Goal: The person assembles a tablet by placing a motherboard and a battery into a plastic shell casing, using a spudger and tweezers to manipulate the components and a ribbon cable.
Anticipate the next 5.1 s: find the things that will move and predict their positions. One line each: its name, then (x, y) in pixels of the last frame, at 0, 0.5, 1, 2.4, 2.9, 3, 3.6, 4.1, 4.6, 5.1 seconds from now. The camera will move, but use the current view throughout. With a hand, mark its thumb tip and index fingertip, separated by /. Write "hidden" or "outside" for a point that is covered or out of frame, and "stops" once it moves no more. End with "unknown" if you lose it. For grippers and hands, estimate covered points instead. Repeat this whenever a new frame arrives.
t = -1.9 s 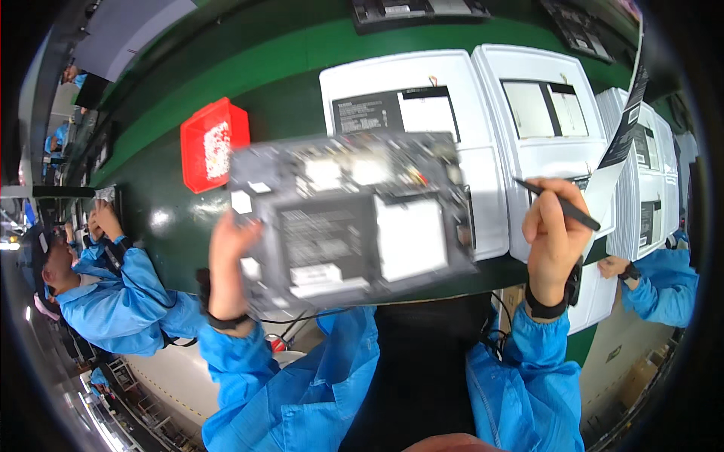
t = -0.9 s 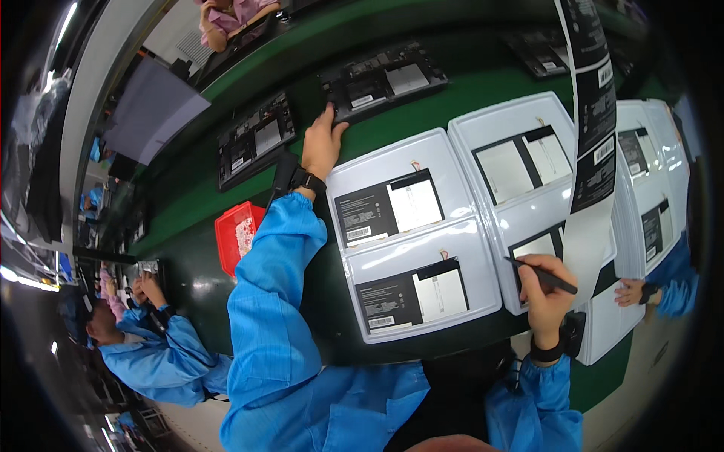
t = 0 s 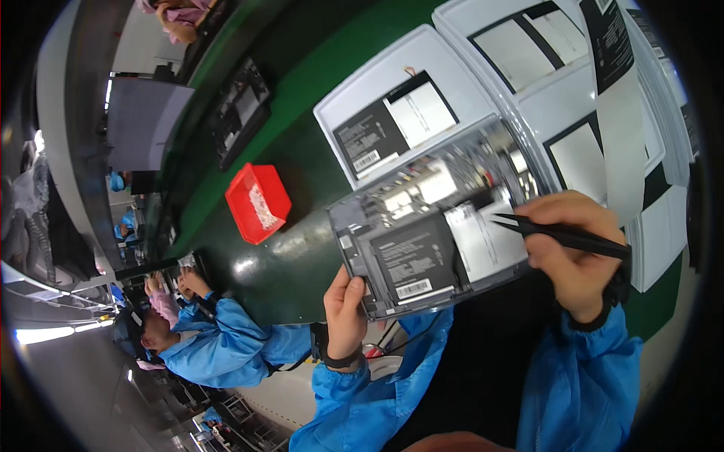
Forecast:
open tablet chassis with battery: (436, 220) (433, 245) (439, 231) (447, 232) stops
black tweezers: (561, 235) (492, 186) (478, 199) (476, 198) (482, 210) (493, 200) (483, 193) (482, 190) (485, 187) (485, 184)
left hand: (351, 276)/(361, 257) (437, 195)/(431, 175) (419, 201)/(420, 190) (422, 203)/(421, 189) (402, 215)/(408, 199) (359, 217)/(362, 196) (337, 191)/(333, 186) (287, 212)/(272, 196) (423, 199)/(420, 186) (423, 198)/(420, 186)
right hand: (528, 235)/(538, 210) (463, 192)/(463, 168) (450, 206)/(454, 188) (447, 203)/(449, 186) (454, 213)/(452, 197) (458, 207)/(456, 188) (458, 196)/(459, 183) stops

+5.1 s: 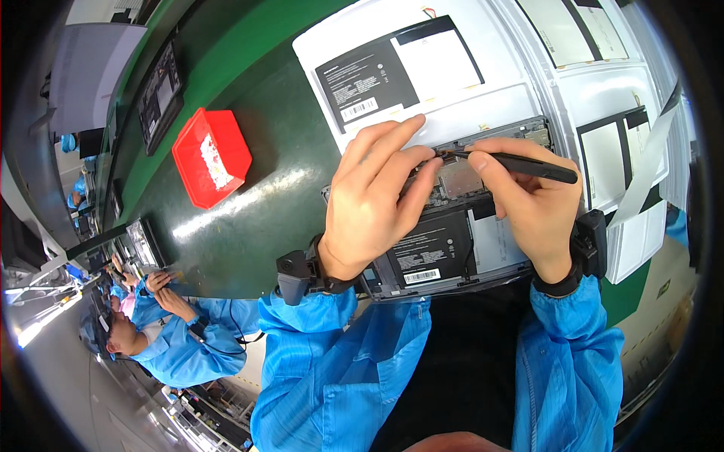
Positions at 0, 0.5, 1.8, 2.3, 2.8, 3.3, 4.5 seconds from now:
open tablet chassis with battery: (446, 208) (446, 208) (446, 208) (446, 208) (446, 208) (446, 208) (230, 9)
black tweezers: (514, 163) (509, 162) (502, 163) (503, 165) (516, 163) (514, 166) (628, 193)
left hand: (425, 165)/(426, 151) (426, 165)/(424, 151) (410, 190)/(433, 158) (414, 189)/(434, 160) (416, 185)/(439, 158) (414, 186)/(440, 158) (168, 58)/(185, 51)
right hand: (478, 165)/(476, 150) (475, 164)/(473, 151) (467, 166)/(466, 146) (466, 168)/(467, 150) (480, 160)/(482, 139) (477, 164)/(480, 144) (605, 177)/(611, 159)

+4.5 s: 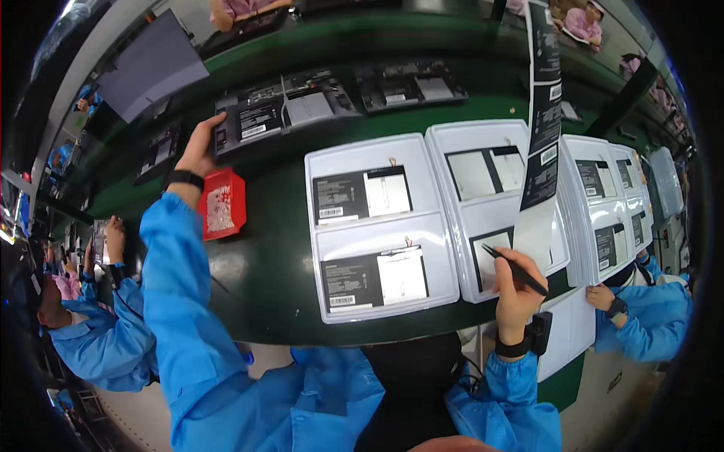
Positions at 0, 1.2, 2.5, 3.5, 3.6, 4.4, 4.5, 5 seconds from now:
open tablet chassis with battery: (283, 111) (263, 133) stops
open tablet chassis with battery: (409, 85) (395, 86) (377, 279) (373, 288) stops
black tweezers: (516, 269) (494, 281) (415, 261) stops
left hand: (223, 115)/(235, 118) (349, 85)/(355, 94) (364, 255)/(367, 245) stops
right hand: (496, 262)/(500, 250) (482, 271)/(488, 266) (390, 260)/(395, 249) stops

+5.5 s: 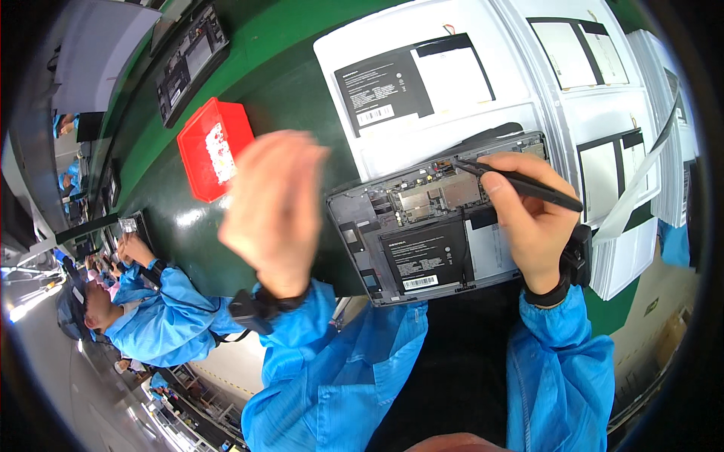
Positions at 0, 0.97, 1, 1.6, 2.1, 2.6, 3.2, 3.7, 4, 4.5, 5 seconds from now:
open tablet chassis with battery: (441, 218) (441, 218) (441, 218) (441, 218) (438, 218) (438, 218) (437, 217) (435, 217) (436, 220) (406, 153) outside
black tweezers: (520, 183) (507, 175) (508, 175) (499, 174) (498, 166) (494, 156) (490, 178) (498, 167) (520, 169) (619, 188) (602, 189)
left hand: (307, 160)/(304, 146) (426, 177)/(427, 161) (427, 177)/(426, 162) (424, 172)/(419, 157) (423, 166)/(412, 155) (413, 184)/(433, 165) (404, 194)/(425, 171) (403, 196)/(423, 172) (296, 206)/(301, 188) (263, 175)/(275, 144) outside/(234, 1)
right hand: (486, 180)/(488, 161) (474, 177)/(474, 163) (475, 176)/(475, 163) (468, 174)/(468, 160) (466, 167)/(466, 156) (463, 159)/(465, 152) (457, 180)/(458, 165) (466, 165)/(468, 156) (486, 168)/(483, 153) (600, 178)/(601, 161) (591, 169)/(600, 166)

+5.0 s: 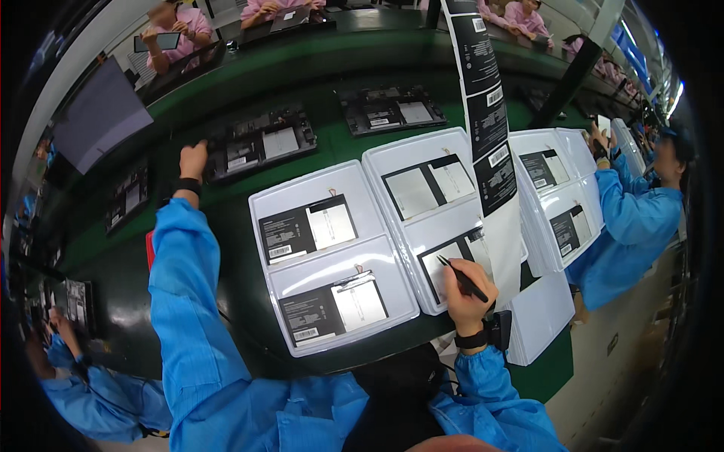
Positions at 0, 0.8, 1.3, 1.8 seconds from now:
open tablet chassis with battery: (390, 110) (390, 110) (395, 101) (350, 89)
left hand: (213, 135)/(211, 136) (363, 136)/(355, 121) (363, 121)/(357, 117) (308, 109)/(313, 112)

